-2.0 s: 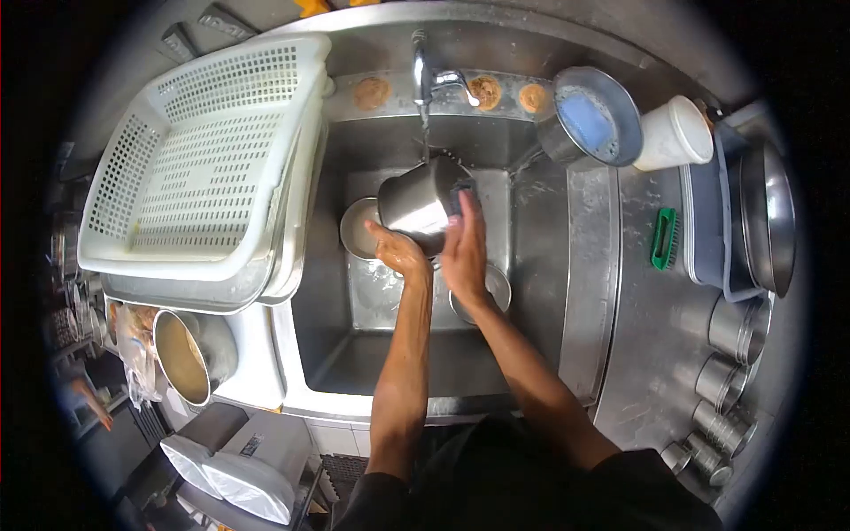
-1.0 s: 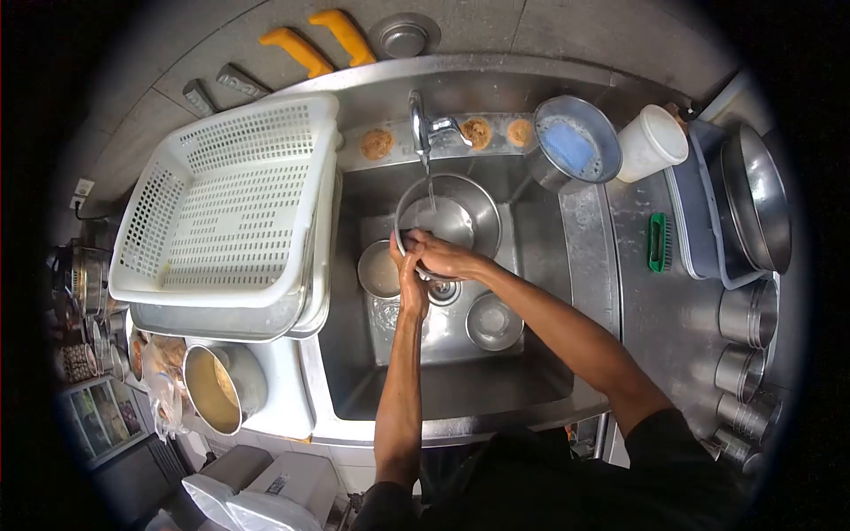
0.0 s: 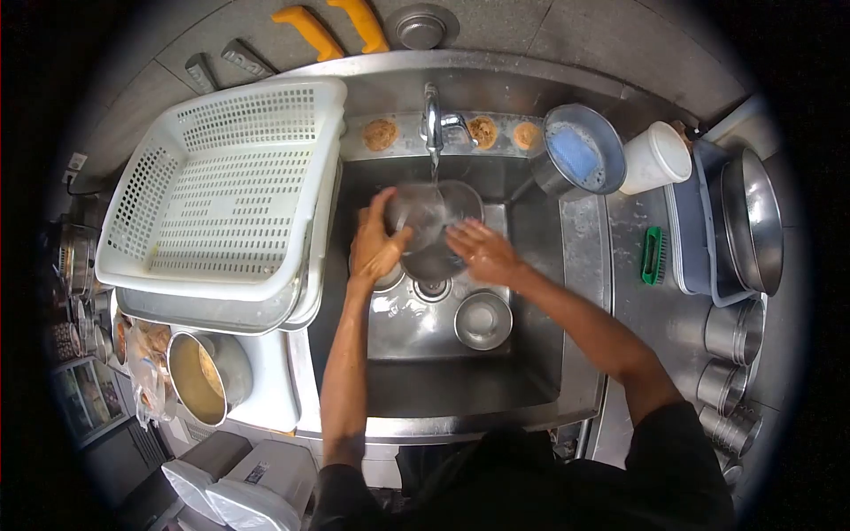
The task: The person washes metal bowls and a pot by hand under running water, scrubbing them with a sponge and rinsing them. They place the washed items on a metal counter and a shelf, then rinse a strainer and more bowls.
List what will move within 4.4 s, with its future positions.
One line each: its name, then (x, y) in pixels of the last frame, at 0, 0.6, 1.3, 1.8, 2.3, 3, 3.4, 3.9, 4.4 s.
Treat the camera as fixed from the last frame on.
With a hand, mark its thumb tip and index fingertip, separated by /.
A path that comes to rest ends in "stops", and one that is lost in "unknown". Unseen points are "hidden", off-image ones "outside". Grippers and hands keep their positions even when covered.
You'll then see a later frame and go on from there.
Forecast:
steel pot: (433, 226) (431, 218) (442, 221) (434, 231) (451, 199) (761, 420) (752, 388) hidden hidden
dark scouring sponge: (454, 243) (431, 254) (491, 303) (528, 334) (535, 382) hidden hidden (543, 368) (543, 353)
left hand: (402, 224)/(380, 183) (411, 248)/(365, 224) (399, 216)/(419, 213) (455, 219)/(440, 215) (466, 173)/(443, 174) (763, 410)/(770, 402) (744, 397)/(754, 401) (498, 262)/(476, 239) (480, 266)/(461, 242)
right hand: (460, 256)/(449, 240) (442, 266)/(425, 258) (491, 207)/(485, 214) (515, 327)/(523, 321) (528, 386)/(531, 380) (529, 388)/(532, 382) (525, 389)/(533, 379) (539, 369)/(546, 360) (545, 350)/(552, 342)

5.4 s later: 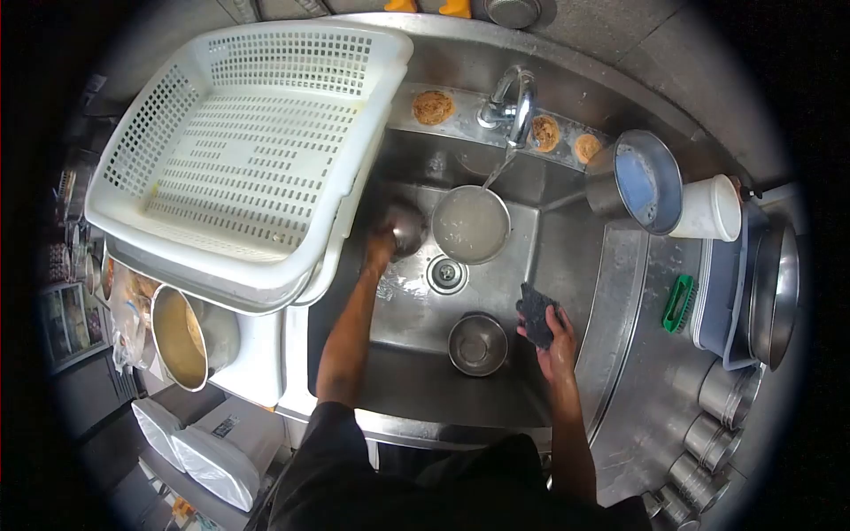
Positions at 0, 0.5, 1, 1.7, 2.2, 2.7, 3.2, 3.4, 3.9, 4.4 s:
dark scouring sponge: (537, 315) hidden hidden (466, 228) (479, 242) (489, 232) (496, 225) (498, 222) (531, 324) (545, 327)
small steel bowl: (400, 228) (423, 220) (457, 210) (493, 198) (517, 198) (493, 214) (504, 209) (519, 215) (482, 334) (498, 331)
left hand: (390, 231)/(388, 233) (452, 149)/(473, 176) (422, 201)/(452, 192) (455, 195)/(470, 196) (463, 185)/(482, 186) (464, 195)/(456, 179) (470, 191)/(468, 181) (481, 210)/(482, 193) (474, 309)/(471, 302) (488, 227)/(473, 210)
right hand: (552, 307)/(542, 298) (474, 195)/(476, 169) (473, 210)/(476, 177) (461, 280)/(476, 213) (472, 276)/(474, 193) (501, 210)/(496, 205) (467, 276)/(460, 216) (470, 271)/(472, 227) (533, 319)/(536, 308) (551, 329)/(545, 314)

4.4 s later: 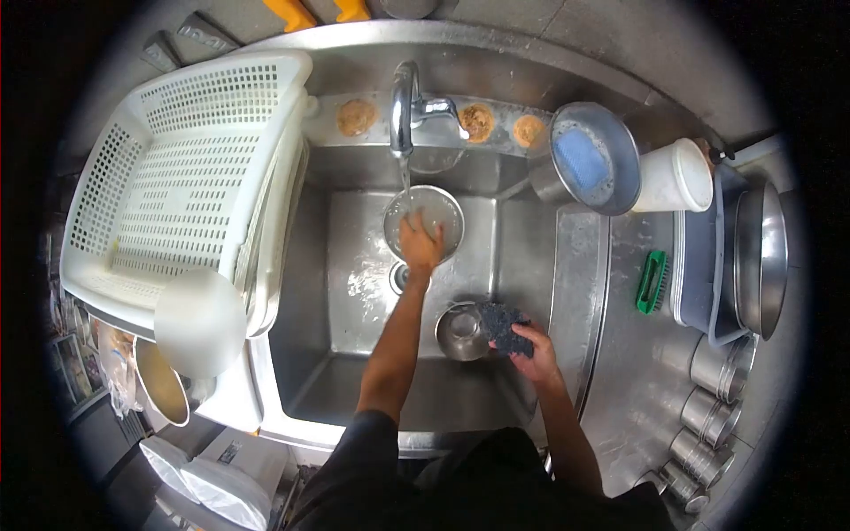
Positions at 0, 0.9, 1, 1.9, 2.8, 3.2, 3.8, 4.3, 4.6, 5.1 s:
dark scouring sponge: (506, 329) (408, 207) (395, 191) (411, 223) (441, 218) (413, 229) (419, 298) (490, 270) (482, 258) (466, 234)
small steel bowl: (422, 223) (410, 207) (398, 210) (395, 228) (444, 237) (407, 252) (390, 259) (342, 315) stops
small steel bowl: hidden hidden hidden hidden hidden hidden (418, 231) (419, 235) (421, 205) (419, 210)
left hand: (440, 230)/(423, 214) (389, 196)/(398, 209) (381, 191)/(398, 208) (350, 222)/(378, 215) (401, 221)/(414, 207) (379, 238)/(392, 215) (377, 253)/(392, 235) (423, 272)/(420, 256) (398, 182)/(414, 197) (374, 181)/(409, 184)
right hand: (512, 330)/(505, 316) (445, 230)/(437, 201) (413, 229)/(402, 204) (405, 233)/(406, 210) (436, 278)/(426, 231) (441, 253)/(424, 228) (426, 309)/(426, 301) (502, 269)/(483, 264) (464, 214)/(453, 183) (430, 190)/(423, 173)

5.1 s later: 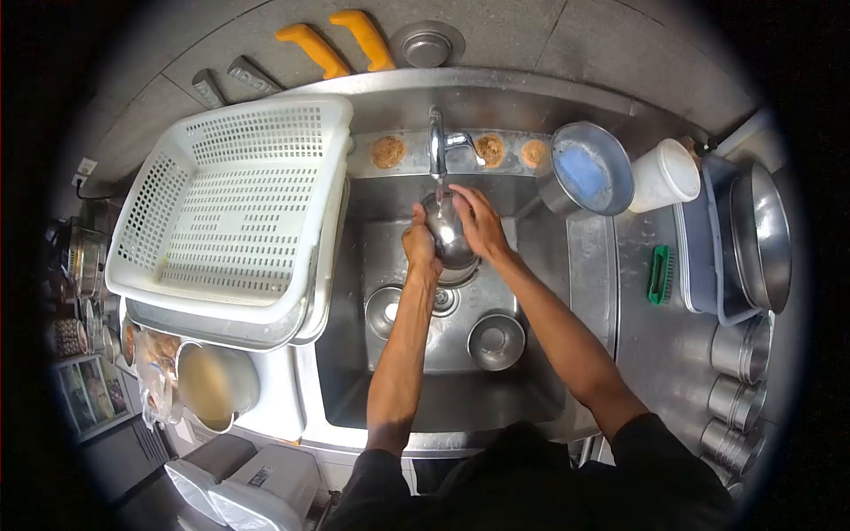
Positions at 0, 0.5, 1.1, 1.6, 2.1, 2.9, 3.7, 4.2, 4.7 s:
dark scouring sponge: (489, 245) (473, 223) (447, 233) (453, 230) (446, 245) (454, 255) (497, 277) (519, 288) (520, 280)
small steel bowl: (448, 228) (451, 218) (454, 219) (460, 231) (450, 234) (435, 250) (464, 232) (399, 293) (390, 311)
left hand: (409, 205)/(437, 207) (417, 216)/(422, 214) (421, 221)/(433, 214) (430, 220)/(430, 214) (429, 213)/(422, 205) (405, 247)/(414, 251) (440, 224)/(437, 212) (399, 278)/(405, 266) (481, 288)/(468, 277)
right hand: (457, 209)/(449, 196) (466, 219)/(460, 222) (448, 250)/(439, 231) (476, 273)/(448, 221) (464, 280)/(449, 247) (467, 268)/(455, 260) (444, 286)/(442, 262) (512, 291)/(512, 284) (524, 281)/(515, 265)

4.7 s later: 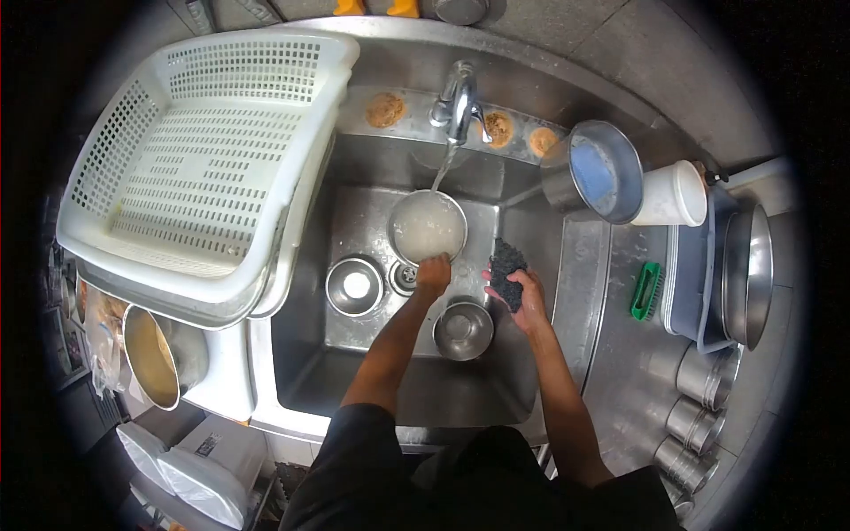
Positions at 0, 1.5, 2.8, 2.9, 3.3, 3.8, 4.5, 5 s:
dark scouring sponge: (506, 273) hidden (450, 218) (446, 224) (429, 251) (515, 269) (520, 293) (519, 262)
small steel bowl: (428, 228) (438, 230) (470, 215) (472, 219) (463, 215) (449, 245) (464, 333) (464, 333)
small steel bowl: hidden hidden hidden hidden hidden hidden (422, 232) (435, 253)
left hand: (456, 272)/(443, 259) (401, 196)/(423, 197) (433, 204)/(428, 187) (439, 214)/(435, 196) (432, 192)/(438, 173) (432, 248)/(448, 229) (445, 241)/(430, 240) (428, 237)/(431, 246)
right hand: (512, 276)/(503, 256) (437, 253)/(448, 230) (466, 289)/(457, 216) (444, 298)/(440, 212) (439, 283)/(439, 249) (516, 272)/(530, 266) (539, 294)/(519, 276) (515, 272)/(515, 241)

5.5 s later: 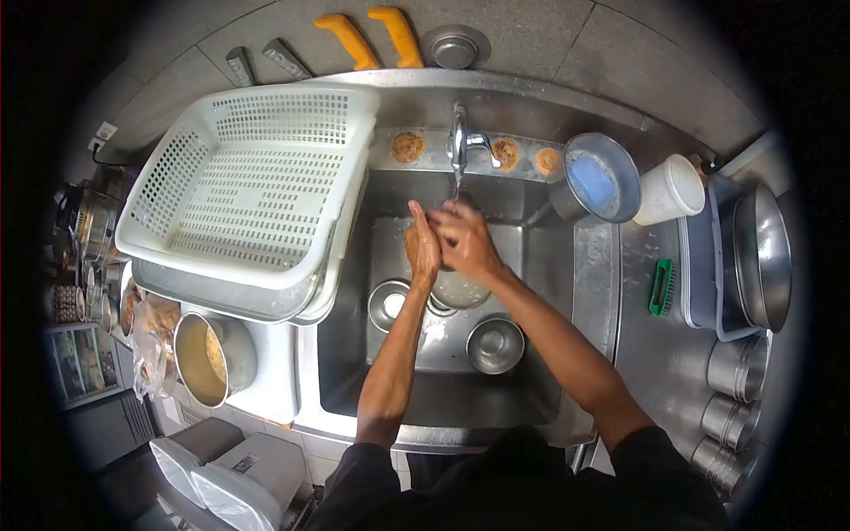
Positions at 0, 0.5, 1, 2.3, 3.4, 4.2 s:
dark scouring sponge: (505, 235) (471, 199) hidden (472, 238) hidden (444, 246)
small steel bowl: (452, 226) (452, 233) (424, 232) (451, 241) (464, 227) (448, 220)
left hand: (412, 200)/(437, 234) (412, 221)/(433, 226) (403, 231)/(434, 235) (419, 213)/(430, 221) (435, 218)/(436, 200) (431, 235)/(423, 207)
right hand: (438, 229)/(438, 221) (468, 188)/(471, 197) (433, 220)/(429, 209) (457, 249)/(456, 233) (479, 274)/(461, 235) (460, 268)/(448, 259)

